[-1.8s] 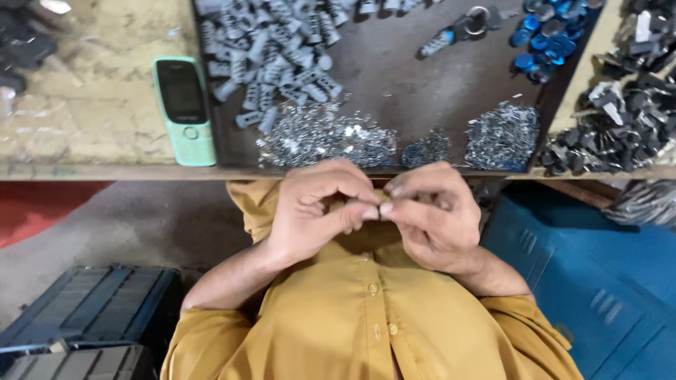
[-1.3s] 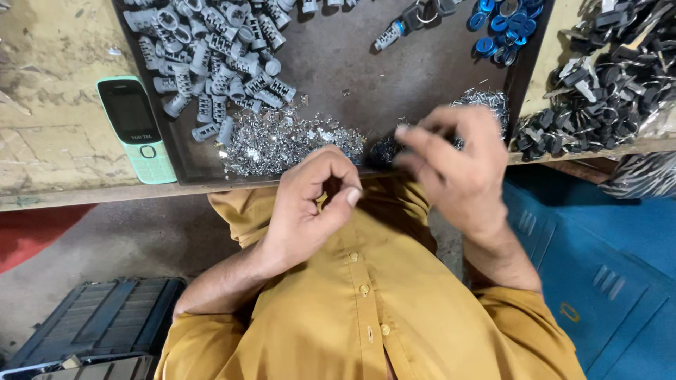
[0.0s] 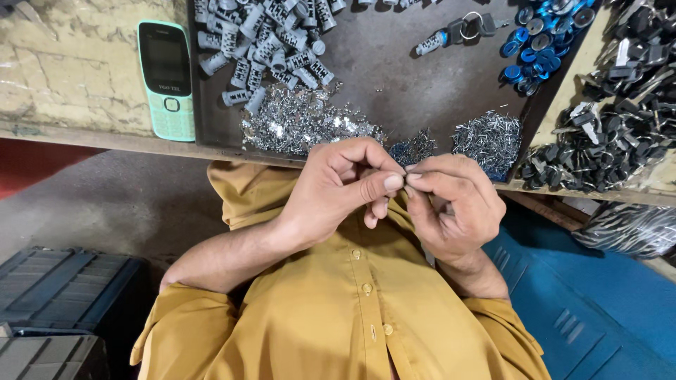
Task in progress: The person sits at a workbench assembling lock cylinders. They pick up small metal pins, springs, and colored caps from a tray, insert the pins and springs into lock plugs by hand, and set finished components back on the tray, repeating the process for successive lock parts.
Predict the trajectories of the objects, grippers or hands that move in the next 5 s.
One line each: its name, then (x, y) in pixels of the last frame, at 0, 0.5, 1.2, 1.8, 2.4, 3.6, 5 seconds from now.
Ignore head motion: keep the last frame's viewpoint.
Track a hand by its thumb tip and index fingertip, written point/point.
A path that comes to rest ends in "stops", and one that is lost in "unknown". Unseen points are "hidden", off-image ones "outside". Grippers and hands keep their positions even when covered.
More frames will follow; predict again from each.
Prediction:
small metal lock part: (405, 178) (403, 177) (389, 173) (413, 182) (409, 178) (374, 162) (373, 166)
left hand: (394, 180)/(396, 180) (396, 180)/(392, 182) (383, 172)/(381, 173) (404, 176)/(402, 181) (401, 175)/(402, 177) (369, 164)/(364, 164) (369, 165)/(364, 166)
right hand: (407, 176)/(420, 174) (410, 181)/(417, 172) (504, 153)/(517, 152) (420, 186)/(434, 183) (405, 181)/(423, 183) (440, 132)/(436, 126) (422, 137)/(425, 111)

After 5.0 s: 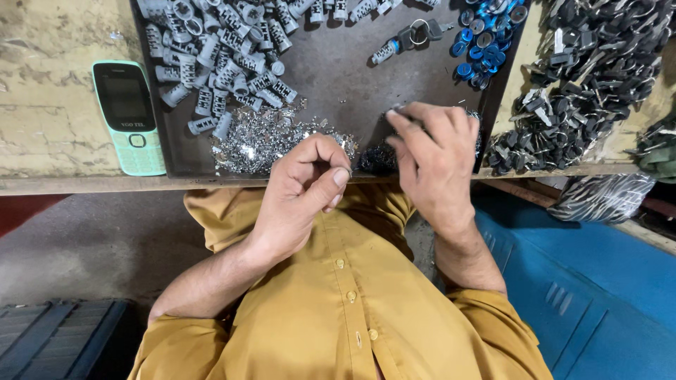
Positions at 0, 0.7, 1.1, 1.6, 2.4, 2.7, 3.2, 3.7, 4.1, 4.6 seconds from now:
right hand: (392, 139)/(391, 115) (403, 123)/(405, 96) (405, 137)/(405, 117) (387, 139)/(386, 117) (389, 154)/(385, 136) (402, 132)/(403, 112) (402, 133)/(400, 114) (462, 85)/(460, 74) (460, 75)/(452, 68) (466, 93)/(468, 88)

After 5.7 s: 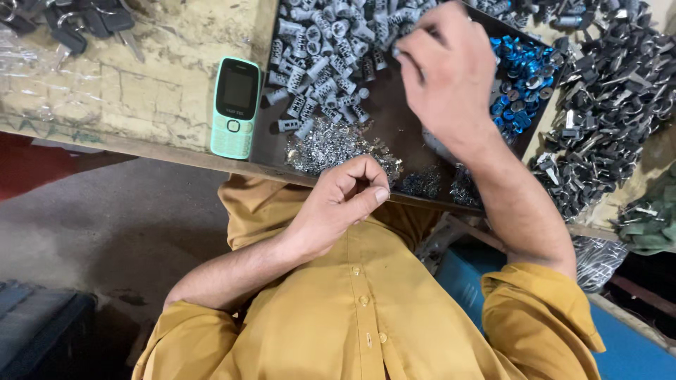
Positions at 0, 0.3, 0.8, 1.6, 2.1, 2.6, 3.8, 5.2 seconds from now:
key ring with black keys and a blue-capped lock plug: (462, 94) (462, 94) (462, 94) (462, 94) (462, 94) (462, 94) (462, 94) (434, 180)
grey lock plug: (399, 53) (398, 164) (401, 195) (399, 206) (404, 207) (405, 204) (410, 200) (394, 154)
blue metal cap: hidden hidden hidden hidden hidden hidden (416, 199) (405, 157)
small metal lock part: (389, 192) (387, 185) (393, 193) (394, 205) hidden hidden hidden hidden
left hand: (387, 193)/(377, 196) (384, 186)/(377, 189) (388, 192)/(381, 195) (392, 209)/(377, 203) (393, 205)/(382, 203) (399, 209)/(403, 198) (407, 214)/(403, 204) (400, 162)/(406, 148)
right hand: (403, 61)/(408, 53) (403, 172)/(413, 158) (400, 194)/(407, 180) (397, 198)/(411, 195) (398, 201)/(416, 197) (384, 208)/(411, 200) (416, 206)/(420, 192) (452, 173)/(463, 156)

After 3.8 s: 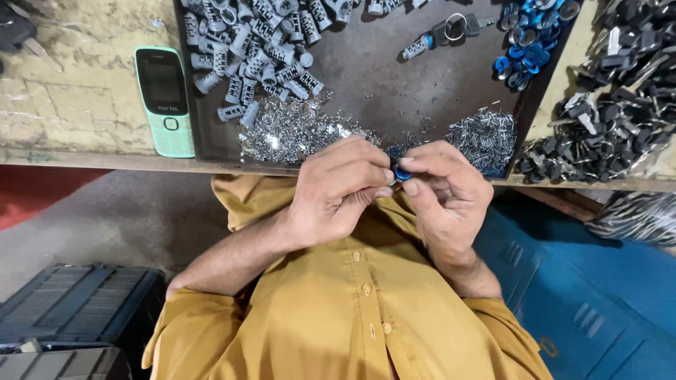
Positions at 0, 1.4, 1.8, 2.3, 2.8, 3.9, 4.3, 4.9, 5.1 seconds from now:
key ring with black keys and a blue-capped lock plug: (444, 33) (410, 152) (396, 154) (403, 95) (405, 119) (474, 125) (479, 110) (474, 153) (469, 152)
grey lock plug: (395, 175) (364, 125) (369, 132) (364, 97) (369, 115) (348, 100) (391, 128) (412, 148) (413, 150)
blue metal cap: (402, 174) (377, 127) (378, 133) (381, 96) (386, 114) (366, 101) (401, 135) (422, 150) (423, 152)
left hand: (391, 192)/(383, 183) (373, 134)/(377, 116) (361, 133)/(377, 109) (375, 110)/(377, 74) (383, 126)/(377, 98) (366, 110)/(368, 86) (390, 127)/(398, 122) (412, 142)/(423, 142) (408, 143)/(421, 142)
right hand: (407, 180)/(408, 164) (437, 140)/(449, 116) (403, 143)/(416, 116) (406, 100)/(400, 43) (407, 134)/(410, 99) (467, 116)/(441, 88) (396, 139)/(417, 106) (394, 169)/(434, 128) (385, 179)/(434, 132)

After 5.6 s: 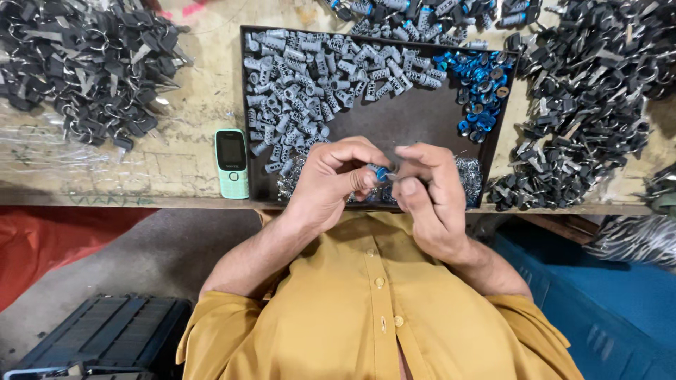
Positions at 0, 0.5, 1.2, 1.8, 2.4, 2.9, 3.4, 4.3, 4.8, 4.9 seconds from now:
key ring with black keys and a blue-capped lock plug: (400, 177) (393, 158) hidden hidden hidden hidden hidden hidden hidden hidden
blue metal cap: (381, 174) (387, 159) hidden hidden hidden hidden hidden hidden hidden hidden
small metal lock part: hidden hidden hidden hidden hidden (368, 206) (382, 222) (375, 205) (383, 201) (392, 202)
left hand: (379, 174)/(382, 166) (381, 186)/(372, 145) (333, 169)/(331, 167) (330, 167)/(328, 166) (346, 175)/(350, 171) (365, 205)/(365, 199) (377, 220)/(379, 218) (370, 204)/(361, 203) (379, 203)/(373, 202) (384, 203)/(381, 204)
right hand: (407, 182)/(405, 153) (383, 173)/(384, 137) (356, 184)/(348, 163) (354, 171)/(346, 166) (370, 161)/(362, 148) (367, 209)/(375, 206) (384, 221)/(392, 221) (426, 149)/(426, 141) (415, 184)/(418, 182) (402, 205)/(403, 201)

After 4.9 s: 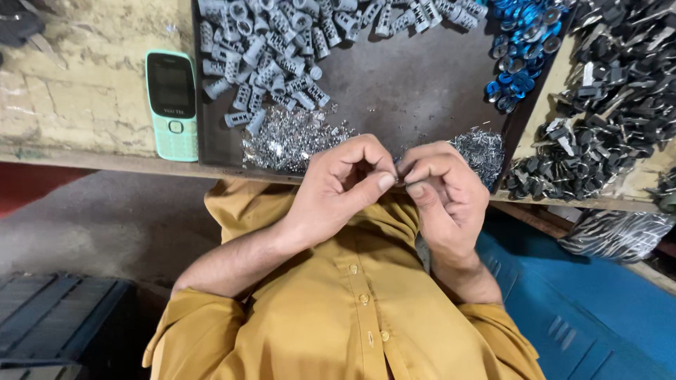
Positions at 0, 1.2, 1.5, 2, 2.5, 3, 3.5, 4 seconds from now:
small metal lock part: (397, 178) (392, 189) (391, 189) (417, 193) (416, 194) (419, 193) (372, 169) (365, 157)
left hand: (387, 179)/(382, 180) (387, 190)/(379, 189) (387, 189)/(379, 188) (411, 186)/(410, 192) (412, 194)/(407, 193) (414, 192)/(410, 194) (368, 171)/(360, 175) (361, 160)/(355, 163)
right hand: (412, 183)/(412, 178) (482, 176)/(487, 169) (492, 163)/(504, 168) (419, 197)/(429, 195) (412, 197)/(428, 198) (419, 190)/(436, 184) (356, 34)/(356, 21) (370, 38)/(365, 26)

